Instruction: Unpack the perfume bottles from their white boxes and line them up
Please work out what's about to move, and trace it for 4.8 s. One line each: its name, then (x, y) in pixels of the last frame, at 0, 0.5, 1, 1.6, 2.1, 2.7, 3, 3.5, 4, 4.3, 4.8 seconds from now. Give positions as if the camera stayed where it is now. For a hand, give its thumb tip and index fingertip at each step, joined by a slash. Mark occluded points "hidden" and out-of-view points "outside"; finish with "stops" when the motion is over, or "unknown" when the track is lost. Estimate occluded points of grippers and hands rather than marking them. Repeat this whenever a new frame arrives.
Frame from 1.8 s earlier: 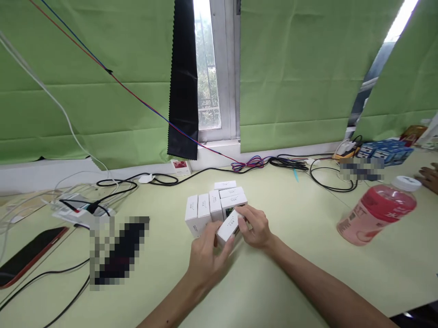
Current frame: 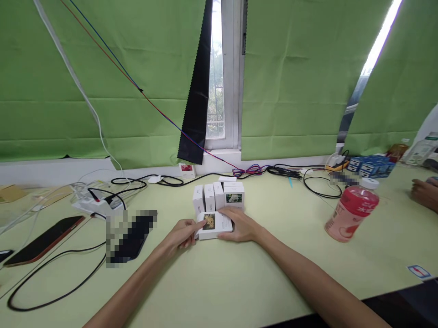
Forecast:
white perfume box with yellow flower picture: (214, 224) (227, 234) (227, 234) (227, 233) (227, 234) (228, 235) (225, 236) (237, 229) (259, 223) (275, 207) (249, 205)
left hand: (209, 220)/(197, 233) (212, 224)/(212, 232) (208, 247)/(219, 237) (208, 247)/(216, 240) (211, 242)/(216, 229) (213, 245)/(220, 242) (211, 243)/(214, 247) (198, 238)/(199, 238) (198, 236)/(193, 237) (203, 237)/(202, 238) unknown
right hand: (220, 241)/(217, 213) (237, 233)/(234, 218) (243, 223)/(235, 221) (245, 228)/(238, 220) (247, 227)/(242, 220) (240, 221)/(238, 215) (227, 260)/(224, 222) (244, 247)/(239, 216) (266, 238)/(261, 210) (270, 210)/(279, 199) (218, 239)/(214, 218)

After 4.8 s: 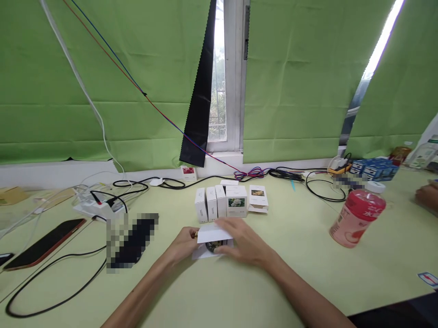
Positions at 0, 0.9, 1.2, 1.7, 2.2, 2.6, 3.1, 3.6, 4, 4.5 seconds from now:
white cardboard insert: (213, 240) (263, 216) (273, 186) (255, 197) (259, 198) (255, 196) stops
glass perfume bottle with gold cap: (211, 239) (206, 232) (206, 233) (206, 233) (206, 233) (206, 233) (204, 233) (195, 222) (186, 215) (186, 215)
white perfume box with light green flower picture: (201, 204) (201, 204) (201, 204) (201, 203) (201, 202) (197, 202) (186, 219) (178, 252) (198, 249) (229, 246)
right hand: (222, 243)/(218, 221) (278, 204)/(274, 210) (284, 187)/(278, 182) (249, 205)/(255, 198) (257, 205)/(261, 195) (257, 197)/(256, 193) (200, 245)/(208, 214) (192, 229)/(195, 215) (211, 223)/(206, 225) (232, 272)/(229, 227)

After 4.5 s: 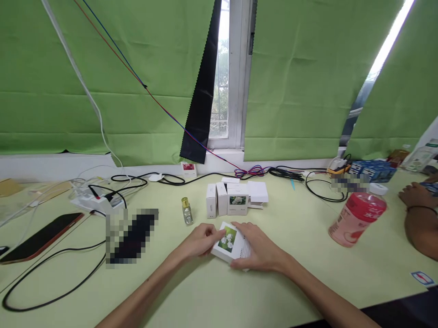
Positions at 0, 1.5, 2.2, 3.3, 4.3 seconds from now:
glass perfume bottle with silver cap: hidden hidden hidden (202, 246) (200, 222)
left hand: (229, 230)/(215, 242) (218, 235)/(216, 241) (218, 249)/(223, 239) (188, 243)/(185, 246) (221, 253)/(217, 254)
right hand: (232, 269)/(229, 224) (244, 233)/(240, 224) (237, 267)/(229, 227) (244, 267)/(235, 227) (235, 271)/(230, 221)

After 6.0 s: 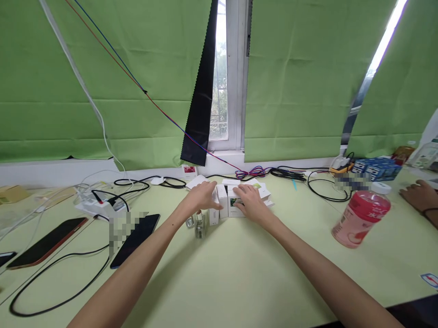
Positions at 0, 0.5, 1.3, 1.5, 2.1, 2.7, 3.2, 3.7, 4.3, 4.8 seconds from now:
white perfume box with dark green flower picture: (214, 209) (237, 248) (234, 248) (234, 252) (235, 248) (236, 250) (236, 248) (240, 248) (246, 248) (244, 248)
left hand: (222, 208)/(217, 192) (246, 238)/(243, 224) (211, 258)/(216, 248) (214, 256)/(219, 254) (219, 262)/(221, 259) (217, 256)/(224, 261) (213, 256)/(213, 267) (213, 257)/(211, 266) (222, 257)/(230, 251) (233, 266)/(238, 255)
right hand: (237, 203)/(233, 192) (235, 255)/(235, 212) (239, 270)/(234, 229) (239, 258)/(232, 237) (247, 209)/(240, 229) (257, 239)/(247, 231) (256, 239)/(251, 242) (261, 240)/(261, 240) (268, 240)/(278, 238) (242, 278)/(232, 234)

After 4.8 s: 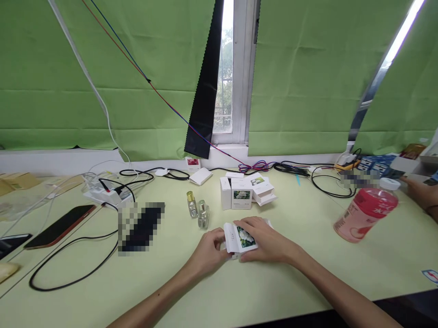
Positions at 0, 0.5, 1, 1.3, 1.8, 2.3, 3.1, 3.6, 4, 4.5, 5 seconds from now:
white perfume box with dark green flower picture: (246, 237) (247, 241) (254, 238) (273, 234) (273, 234) (273, 234) (257, 240) (271, 246) (268, 183) (258, 184) (256, 181)
white cardboard insert: hidden (222, 250) (213, 249) (211, 249) (209, 248) (215, 237) (199, 188) (197, 171) (199, 185) stops
glass perfume bottle with silver cap: hidden (216, 248) (193, 251) (209, 258) (187, 242) (183, 222) stops
white perfume box with light green flower picture: (226, 193) (226, 193) (226, 193) (226, 193) (226, 193) (226, 193) (226, 193) (226, 193) (226, 193) (226, 193) (224, 212)
left hand: (235, 253)/(240, 244) (220, 249)/(221, 248) (198, 253)/(192, 254) (195, 244)/(191, 249) (182, 228)/(180, 225) (184, 213)/(184, 209) (200, 188)/(192, 180) (202, 170)/(193, 169) (199, 183)/(191, 181) (224, 188)/(220, 168) (234, 203)/(222, 200)
right hand: (243, 265)/(234, 224) (246, 267)/(238, 228) (256, 264)/(245, 226) (229, 277)/(221, 225) (235, 236)/(223, 238) (236, 225)/(227, 219) (259, 263)/(246, 222) (260, 248)/(257, 224) (261, 175)/(268, 167) (251, 178)/(256, 172) (243, 204)/(239, 199)

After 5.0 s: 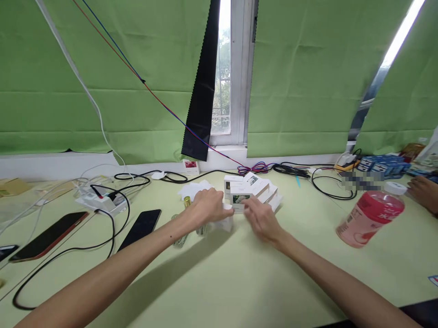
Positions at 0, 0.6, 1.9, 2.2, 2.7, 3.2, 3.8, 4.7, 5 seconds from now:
white perfume box with light green flower picture: (223, 218) (246, 248) (226, 273) (228, 273) (224, 268) (238, 266) (256, 258) (251, 243) (253, 244)
glass perfume bottle with silver cap: hidden hidden hidden hidden hidden hidden (213, 269) (211, 236) (209, 226)
left hand: (233, 209)/(221, 206) (252, 244)/(232, 248) (214, 282)/(210, 260) (214, 285)/(206, 267) (209, 291)/(215, 268) (222, 277)/(226, 275) (200, 262)/(197, 261) (217, 226)/(218, 217) (241, 237)/(236, 257)
right hand: (244, 210)/(239, 204) (253, 258)/(250, 244) (241, 252)/(242, 249) (248, 251)/(250, 249) (231, 290)/(223, 244) (241, 305)/(231, 245) (266, 288)/(251, 242) (252, 269)/(252, 226) (250, 278)/(251, 219)

